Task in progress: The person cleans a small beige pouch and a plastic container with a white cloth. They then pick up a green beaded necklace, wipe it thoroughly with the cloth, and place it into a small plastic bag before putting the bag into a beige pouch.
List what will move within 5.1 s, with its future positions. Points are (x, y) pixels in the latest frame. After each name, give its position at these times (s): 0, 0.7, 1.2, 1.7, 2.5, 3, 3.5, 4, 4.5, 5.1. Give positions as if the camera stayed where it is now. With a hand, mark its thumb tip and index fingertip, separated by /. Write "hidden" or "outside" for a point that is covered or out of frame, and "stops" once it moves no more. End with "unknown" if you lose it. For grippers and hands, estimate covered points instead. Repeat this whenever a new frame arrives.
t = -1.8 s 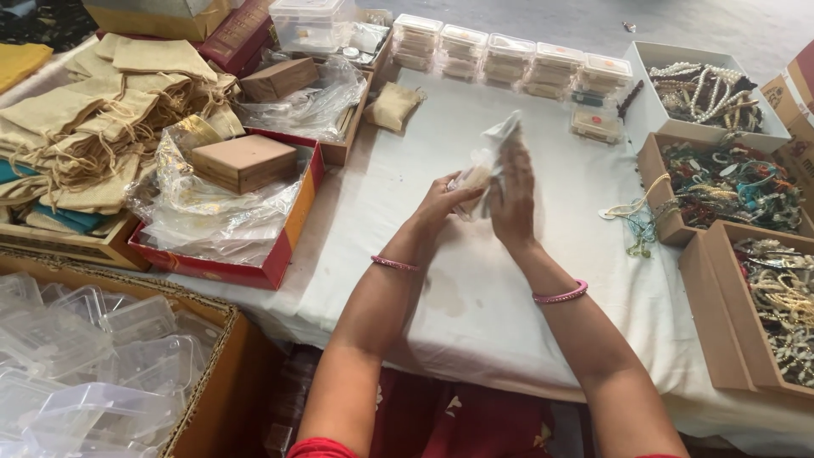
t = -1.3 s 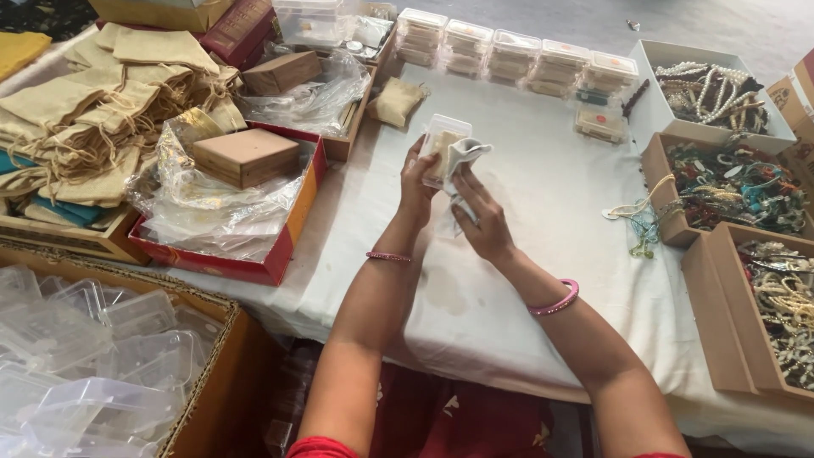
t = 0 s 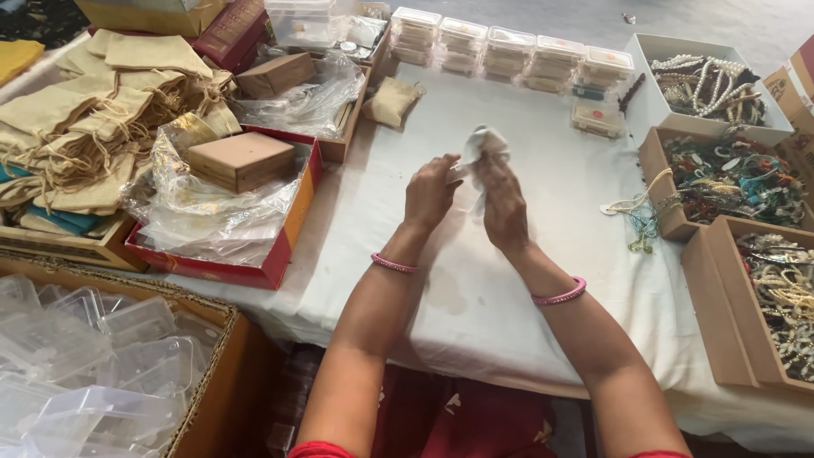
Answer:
clear plastic container holding a beige pouch: (463, 172) (467, 169) (463, 167) (451, 167) (468, 185) (454, 177) (450, 164) (439, 151) (466, 181) (456, 180)
white cleaning cloth: (485, 153) (492, 152) (491, 160) (468, 154) (485, 161) (467, 157) (467, 171) (438, 170) (478, 149) (487, 167)
left hand: (461, 179)/(457, 156) (462, 178)/(462, 156) (464, 162)/(460, 152) (437, 153)/(462, 150) (468, 168)/(480, 145) (451, 157)/(460, 141) (444, 154)/(441, 137) (426, 154)/(429, 147) (462, 164)/(475, 150) (443, 157)/(459, 157)
right hand: (494, 185)/(481, 159) (499, 185)/(489, 157) (486, 188)/(492, 153) (479, 195)/(460, 178) (498, 191)/(483, 168) (481, 200)/(462, 178) (468, 207)/(459, 176) (451, 212)/(439, 191) (475, 189)/(476, 154) (497, 186)/(486, 181)

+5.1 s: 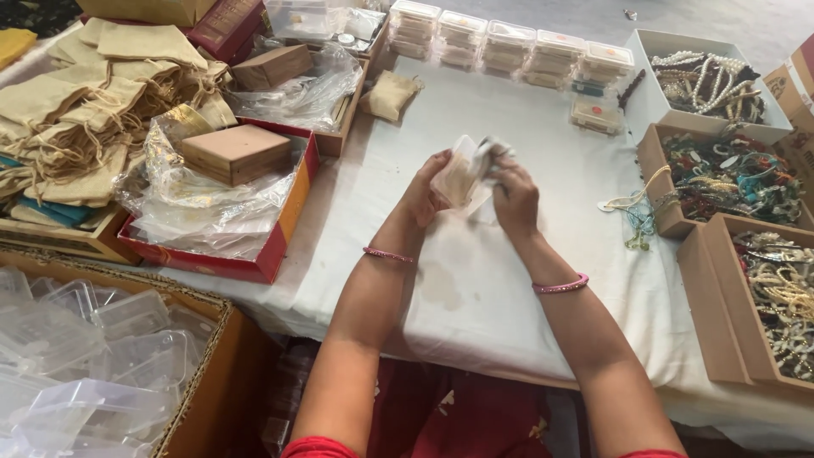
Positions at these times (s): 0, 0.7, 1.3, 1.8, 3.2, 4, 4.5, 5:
clear plastic container holding a beige pouch: (457, 176) (460, 193) (467, 187) (466, 188) (467, 181) (473, 186) (470, 183) (465, 184)
white cleaning cloth: (488, 163) (480, 173) (495, 174) (534, 160) (544, 149) (561, 161) stops
left hand: (444, 153)/(459, 152) (470, 189)/(459, 170) (472, 184)/(461, 168) (451, 154)/(450, 155) (433, 148)/(439, 139) (438, 175)/(451, 162) (459, 207)/(468, 183) (463, 208)/(467, 177)
right hand: (498, 182)/(487, 176) (484, 186)/(480, 166) (491, 175)/(502, 154) (531, 160)/(534, 152) (537, 176)/(540, 158) (484, 179)/(499, 154) (486, 180)/(485, 181) (476, 204)/(475, 183)

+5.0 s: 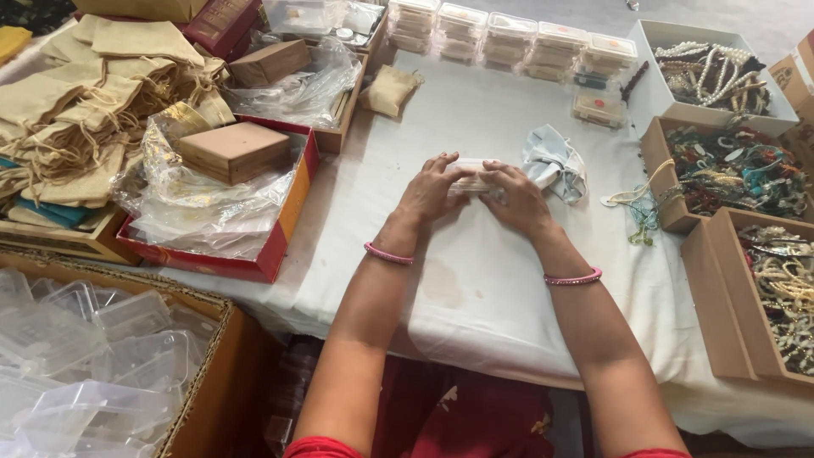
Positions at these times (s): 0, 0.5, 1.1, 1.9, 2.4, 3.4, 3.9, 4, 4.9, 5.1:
clear plastic container holding a beige pouch: (472, 178) (463, 150) (581, 85) (618, 87) (629, 77) stops
white cleaning cloth: (555, 163) (555, 163) (555, 163) (555, 163) (555, 163) (591, 153) (582, 178) (584, 196) (592, 217) (592, 217)
green beaded necklace: (641, 225) (641, 225) (641, 225) (641, 225) (641, 225) (641, 225) (641, 225) (641, 225) (641, 225) (681, 205)
left hand: (468, 202)/(473, 171) (504, 227)/(510, 166) (504, 223)/(499, 183) (503, 220)/(498, 184) (502, 220)/(498, 184) (505, 217)/(500, 182) (519, 219)/(513, 180) (520, 220)/(513, 181) (521, 213)/(511, 189) (518, 208)/(511, 189)
right hand: (482, 198)/(481, 177) (479, 175)/(481, 150) (595, 111)/(595, 109) (612, 119)/(612, 119) (576, 129)/(602, 103) (590, 120)/(601, 123) (568, 179)/(584, 158) (570, 180)/(576, 164) (702, 210)/(720, 192) (671, 149)/(683, 145)

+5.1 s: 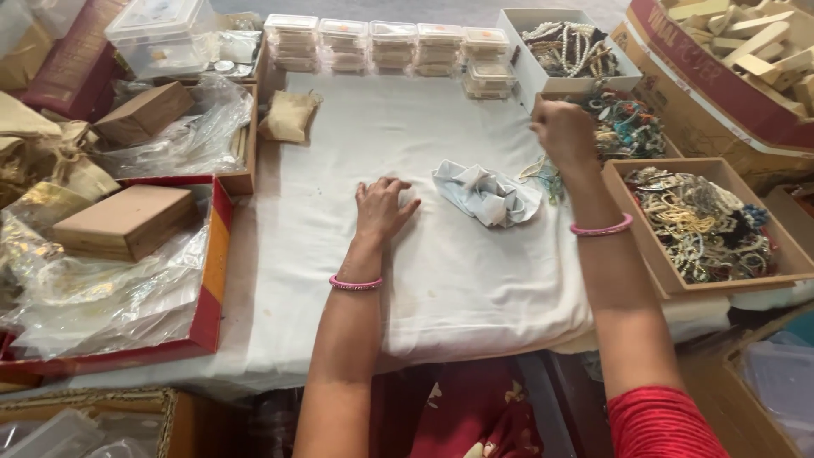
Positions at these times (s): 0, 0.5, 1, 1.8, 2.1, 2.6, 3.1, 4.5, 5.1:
white cleaning cloth: (486, 195) (486, 195) (486, 195) (458, 165) (458, 172) (467, 136) (453, 110) (419, 150) (403, 143)
green beaded necklace: (544, 172) (389, 193) (369, 169) (401, 195) (409, 194) (391, 193) (388, 195) (384, 200) (395, 190)
left hand: (418, 203)/(408, 186) (371, 183)/(365, 177) (385, 194)/(379, 187) (397, 170)/(389, 156) (403, 197)/(393, 188) (325, 175)/(310, 164) (391, 210)/(375, 199) (374, 211)/(364, 203) (397, 197)/(373, 156)
right hand: (526, 126)/(535, 121) (440, 197)/(444, 168) (397, 187)/(380, 177) (449, 130)/(449, 124) (492, 151)/(507, 123) (461, 145)/(461, 130) (463, 144)/(450, 121) (441, 164)/(428, 159) (435, 155)/(416, 142)

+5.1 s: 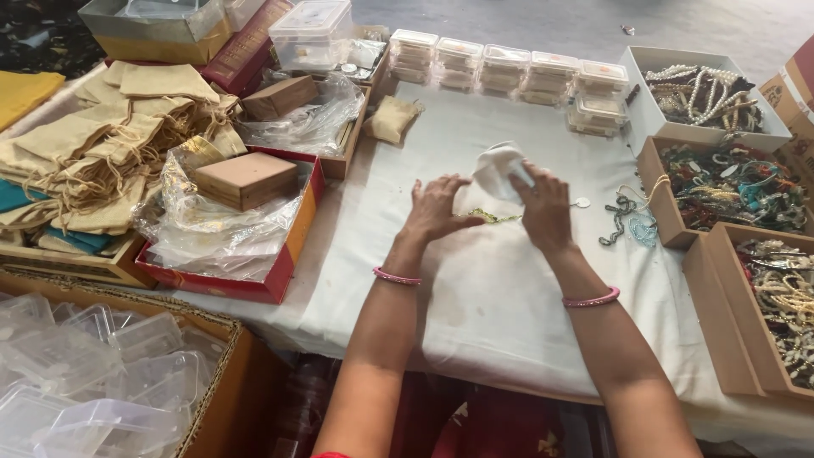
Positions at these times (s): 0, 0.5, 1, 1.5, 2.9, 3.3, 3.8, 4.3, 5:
white cleaning cloth: (501, 172) (512, 191) (454, 197) (513, 166) (516, 165) (547, 185) (459, 208) (507, 183) (526, 182)
green beaded necklace: (483, 216) (472, 216) (534, 207) (470, 215) (479, 207) (489, 209) (546, 206) (473, 213) (466, 209)
left hand: (484, 223)/(468, 180) (445, 228)/(435, 218) (453, 224)/(425, 187) (449, 204)/(422, 197) (442, 215)/(441, 206) (441, 214)/(432, 209) (431, 208)/(427, 197) (438, 214)/(441, 208) (414, 203)/(416, 206)
right hand: (532, 189)/(515, 173) (532, 202)/(516, 200) (482, 214)/(470, 195) (520, 198)/(523, 175) (536, 186)/(527, 167) (563, 196)/(561, 191) (484, 221)/(475, 207) (537, 197)/(525, 189) (543, 194)/(542, 187)

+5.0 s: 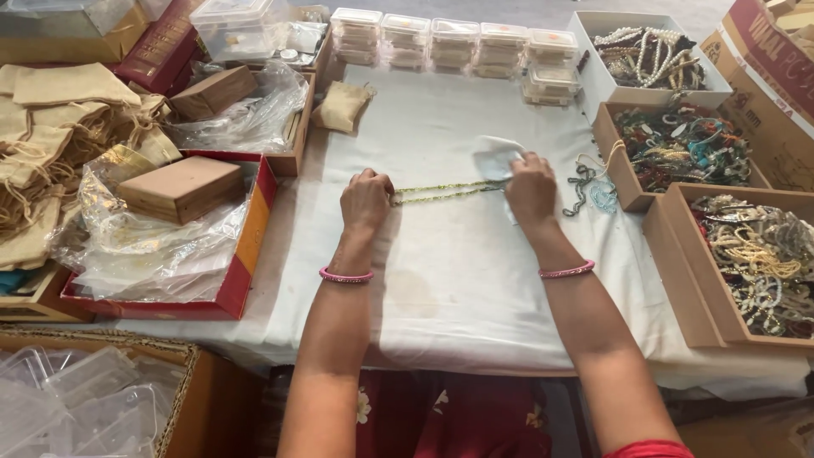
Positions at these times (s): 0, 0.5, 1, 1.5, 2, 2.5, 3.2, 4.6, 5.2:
white cleaning cloth: (499, 160) (484, 174) (419, 204) (494, 164) (459, 181) (423, 188) (412, 198) (419, 178) (496, 149)
green beaded necklace: (443, 192) (432, 192) (487, 186) (438, 190) (421, 193) (498, 185) (491, 182) (496, 179) (448, 183)
right hand: (516, 171)/(514, 164) (496, 183)/(492, 174) (440, 213)/(414, 201) (505, 181)/(510, 168) (480, 192)/(465, 178) (453, 192)/(437, 173) (437, 202)/(429, 177) (455, 183)/(432, 166) (524, 159)/(512, 146)

